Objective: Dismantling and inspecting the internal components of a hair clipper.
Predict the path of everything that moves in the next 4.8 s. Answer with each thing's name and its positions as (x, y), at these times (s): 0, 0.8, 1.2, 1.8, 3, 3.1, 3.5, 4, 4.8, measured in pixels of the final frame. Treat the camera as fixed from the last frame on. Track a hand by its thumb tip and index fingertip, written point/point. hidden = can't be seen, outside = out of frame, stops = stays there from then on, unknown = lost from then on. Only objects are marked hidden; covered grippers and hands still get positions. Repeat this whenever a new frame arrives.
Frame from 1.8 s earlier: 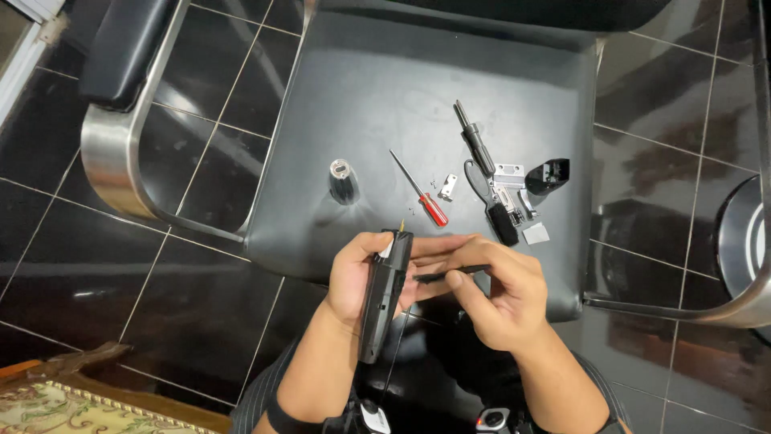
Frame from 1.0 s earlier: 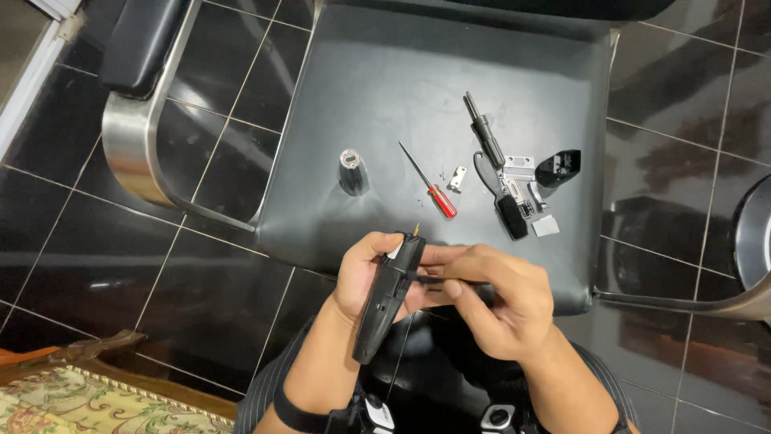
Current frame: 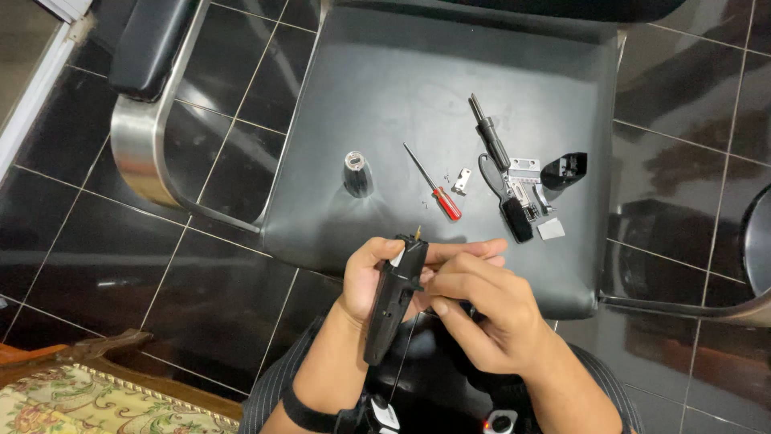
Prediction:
black hair clipper body: (395, 297) (404, 288) (403, 285) (402, 282) (398, 300) stops
small black cleaning brush: (441, 297) (452, 286) (451, 301) (498, 263) (449, 269) (444, 303) (457, 280) (442, 302) (450, 269)
left hand: (395, 238)/(484, 252) (409, 234)/(473, 232) (404, 231)/(466, 226) (386, 231)/(440, 239) (390, 243)/(472, 221) stops
right hand: (438, 301)/(436, 290) (458, 285)/(448, 273) (447, 306)/(437, 298) (504, 272)/(498, 258) (463, 275)/(445, 267) (450, 310)/(440, 312) (469, 282)/(452, 280) (446, 310)/(435, 313) (461, 272)/(444, 263)

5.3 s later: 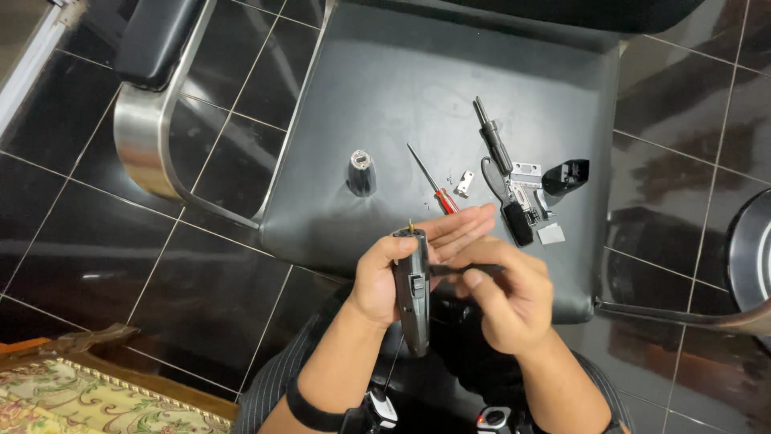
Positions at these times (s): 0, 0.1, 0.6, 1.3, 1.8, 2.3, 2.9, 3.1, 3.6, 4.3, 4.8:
small black cleaning brush: (465, 269) (462, 287) (467, 268) (458, 279) (460, 292) (464, 276) (464, 278) (461, 289) (456, 267) (455, 277) (453, 284)
left hand: (407, 240)/(473, 211) (400, 237)/(468, 204) (395, 241)/(442, 228) (392, 225)/(422, 242) (367, 210)/(421, 241) (367, 211)/(421, 242) (375, 211)/(433, 245) (372, 207)/(429, 247) (375, 205)/(426, 244) (379, 206)/(428, 244) (375, 203)/(419, 241)
right hand: (473, 271)/(459, 262) (461, 293)/(448, 292) (466, 267)/(454, 264) (460, 275)/(448, 276) (455, 287)/(448, 291) (463, 272)/(449, 271) (471, 280)/(460, 271) (456, 292)/(442, 285) (455, 273)/(452, 260) (452, 278)/(450, 270) (448, 281)/(441, 272)

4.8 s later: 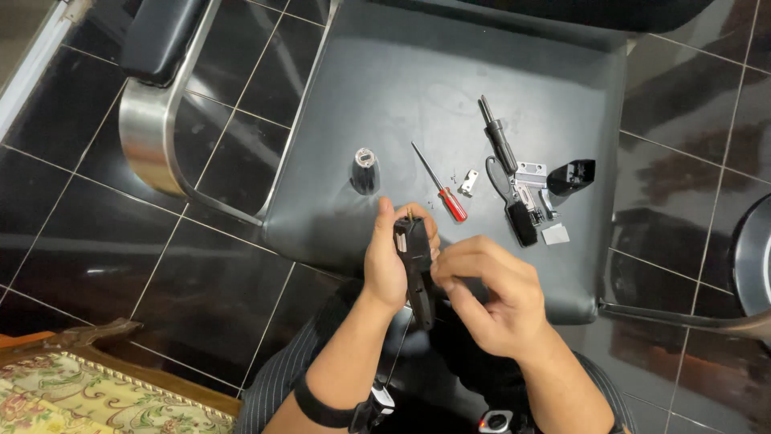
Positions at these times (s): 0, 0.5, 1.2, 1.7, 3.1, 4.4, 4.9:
black hair clipper body: (416, 272) (414, 270) (408, 262) (413, 261) (430, 275) (432, 273) (438, 265)
small black cleaning brush: (455, 281) (448, 277) (440, 278) (447, 272) (472, 241) (472, 261) (517, 228)
left hand: (377, 199)/(421, 237) (376, 197)/(415, 236) (374, 198)/(412, 212) (386, 206)/(414, 206) (427, 228)/(454, 223) (429, 227)/(456, 221) (428, 227)/(454, 203)
right hand: (450, 278)/(444, 269) (455, 276)/(439, 270) (446, 276)/(434, 272) (454, 274)/(440, 269) (494, 244)/(483, 240) (483, 264)/(466, 260) (516, 226)/(532, 210)

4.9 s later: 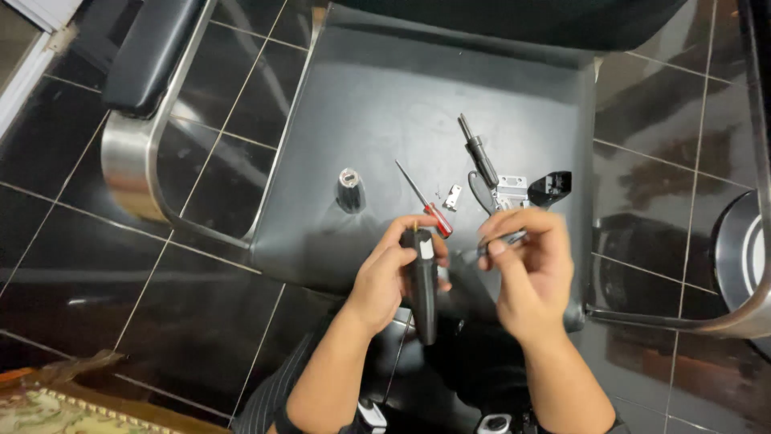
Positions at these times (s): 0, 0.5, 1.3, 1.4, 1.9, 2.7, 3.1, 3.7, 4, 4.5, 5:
black hair clipper body: (422, 283) (409, 278) (398, 269) (398, 270) (401, 275) stops
small black cleaning brush: (494, 245) (457, 253) (440, 283) (433, 297) (438, 283) (444, 269) (449, 255) (446, 259) (443, 263) (457, 263) (443, 267)
left hand: (409, 247)/(434, 221) (401, 221)/(432, 217) (380, 216)/(406, 210) (380, 215)/(404, 211) (381, 223)/(410, 218) (407, 228)/(412, 215) (415, 231)/(413, 220) stops
right hand: (493, 242)/(506, 227) (472, 248)/(462, 241) (440, 277)/(433, 281) (434, 289)/(426, 293) (443, 272)/(435, 274) (446, 263)/(440, 261) (457, 255)/(444, 248) (456, 255)/(440, 248) (450, 260)/(437, 253) (470, 257)/(454, 249) (447, 264)/(434, 257)

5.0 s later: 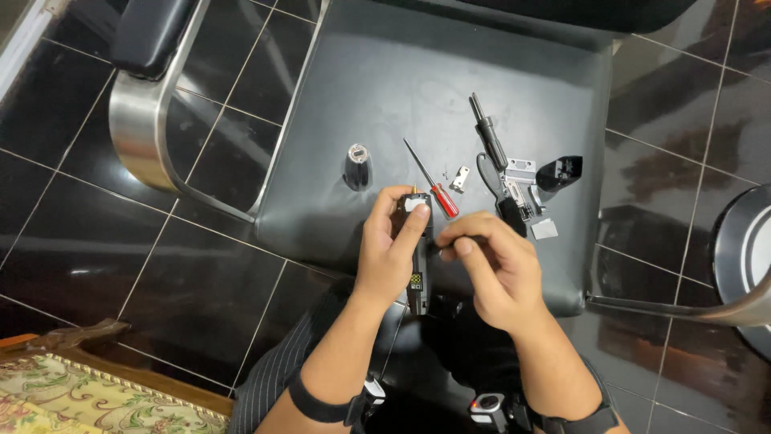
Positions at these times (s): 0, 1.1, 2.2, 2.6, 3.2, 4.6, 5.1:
small black cleaning brush: (458, 244) (451, 264) (458, 247) (459, 246) (482, 235) (462, 238) (454, 261)
left hand: (425, 209)/(423, 200) (420, 206)/(420, 198) (423, 208)/(422, 202) (426, 209)/(425, 201) (407, 211)/(440, 198) (404, 205)/(433, 196) (406, 205)/(430, 194)
right hand: (462, 241)/(449, 234) (449, 257)/(441, 255) (464, 246)/(450, 241) (466, 244)/(451, 237) (499, 231)/(486, 220) (470, 234)/(459, 227) (451, 260)/(441, 260)

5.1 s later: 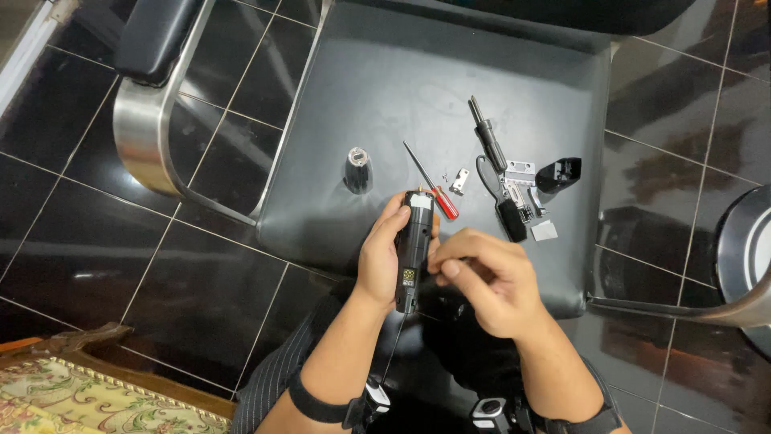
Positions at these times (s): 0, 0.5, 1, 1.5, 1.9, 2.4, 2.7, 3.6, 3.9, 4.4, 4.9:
black hair clipper body: (413, 251) (413, 245) (429, 243) (428, 243) (431, 244) stops
small black cleaning brush: (452, 264) (466, 252) (474, 235) (466, 237) (470, 242) (482, 239) (482, 239) (491, 238) (491, 237) (491, 238) (476, 241)
left hand: (403, 208)/(427, 197) (403, 200)/(425, 186) (417, 216)/(428, 178) (425, 215)/(430, 178) (432, 232)/(432, 177) (440, 230)/(427, 174) (442, 235)/(427, 174) (445, 235)/(428, 173) (447, 235)/(426, 173) (443, 238)/(424, 173) (432, 226)/(422, 172)
right hand: (449, 262)/(438, 263) (483, 244)/(464, 244) (487, 232)/(474, 227) (477, 229)/(464, 226) (483, 233)/(470, 232) (497, 230)/(482, 228) (499, 229)/(483, 227) (510, 229)/(495, 227) (508, 228)/(493, 226) (508, 229)/(493, 226) (489, 232)/(478, 231)

